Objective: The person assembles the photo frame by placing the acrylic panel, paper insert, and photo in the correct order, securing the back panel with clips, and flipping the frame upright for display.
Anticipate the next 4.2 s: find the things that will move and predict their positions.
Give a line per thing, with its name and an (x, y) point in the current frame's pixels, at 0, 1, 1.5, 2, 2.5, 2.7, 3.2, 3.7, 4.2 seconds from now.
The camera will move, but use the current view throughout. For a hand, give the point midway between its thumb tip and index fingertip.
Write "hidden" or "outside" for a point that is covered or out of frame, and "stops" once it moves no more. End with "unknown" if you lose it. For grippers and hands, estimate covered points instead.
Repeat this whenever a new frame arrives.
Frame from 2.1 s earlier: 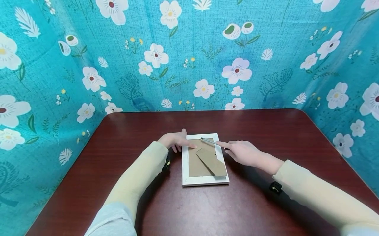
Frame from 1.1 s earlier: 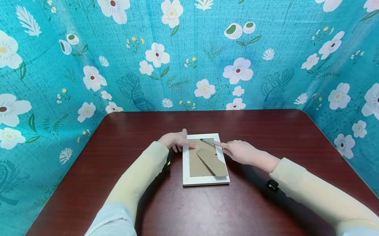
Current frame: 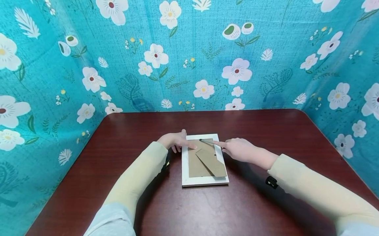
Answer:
black and yellow screwdriver: (227, 147) (231, 156) (224, 161) (224, 160) (222, 160) (223, 161) (224, 163) (227, 161) (232, 164)
right hand: (222, 147) (223, 156) (214, 163) (215, 161) (214, 162) (214, 162) (216, 164) (216, 163) (222, 164)

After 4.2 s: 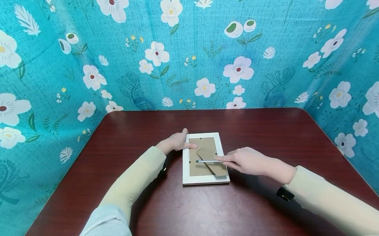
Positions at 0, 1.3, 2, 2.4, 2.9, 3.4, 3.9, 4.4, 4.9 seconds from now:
black and yellow screwdriver: (233, 163) (243, 170) (241, 169) (241, 168) (241, 167) (240, 163) (242, 156) (255, 148) (263, 146)
right hand: (223, 163) (231, 173) (231, 171) (231, 171) (230, 172) (229, 166) (236, 158) (255, 150) (263, 147)

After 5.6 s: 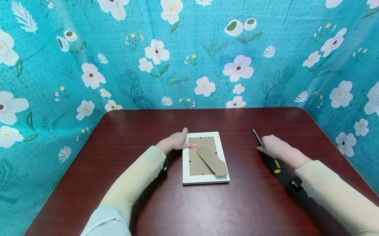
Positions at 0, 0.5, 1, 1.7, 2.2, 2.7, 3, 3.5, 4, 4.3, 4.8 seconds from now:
left hand: (195, 139) (195, 138) (195, 138) (195, 138) (194, 138) (187, 143) (185, 149) (187, 152) stops
right hand: (265, 150) (264, 150) (265, 149) (263, 145) (245, 135) (229, 132) (220, 131) (209, 133) stops

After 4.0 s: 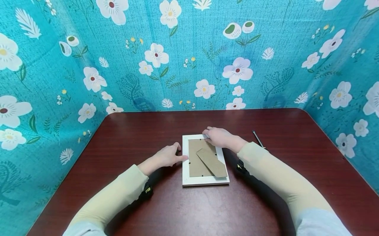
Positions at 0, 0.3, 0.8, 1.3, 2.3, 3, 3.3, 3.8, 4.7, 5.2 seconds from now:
white photo frame: (203, 158) (203, 158) (203, 158) (204, 158) (204, 153) (205, 151) (204, 150) (206, 150) (211, 152) (214, 152)
left hand: (188, 155) (189, 156) (189, 156) (189, 156) (193, 153) (195, 149) (196, 147) (202, 146) (215, 147) (220, 148)
right hand: (208, 138) (209, 138) (209, 138) (209, 138) (211, 133) (211, 132) (210, 130) (213, 121) (211, 115) (213, 119)

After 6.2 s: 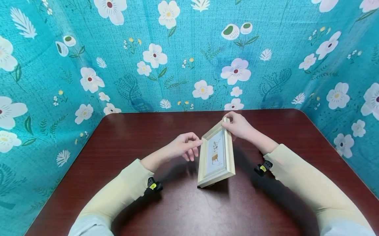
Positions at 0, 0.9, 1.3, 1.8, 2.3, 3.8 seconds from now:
left hand: (204, 144) (195, 144) (196, 145) stops
right hand: (227, 120) (233, 120) (233, 121) (230, 125) (227, 131) (229, 138)

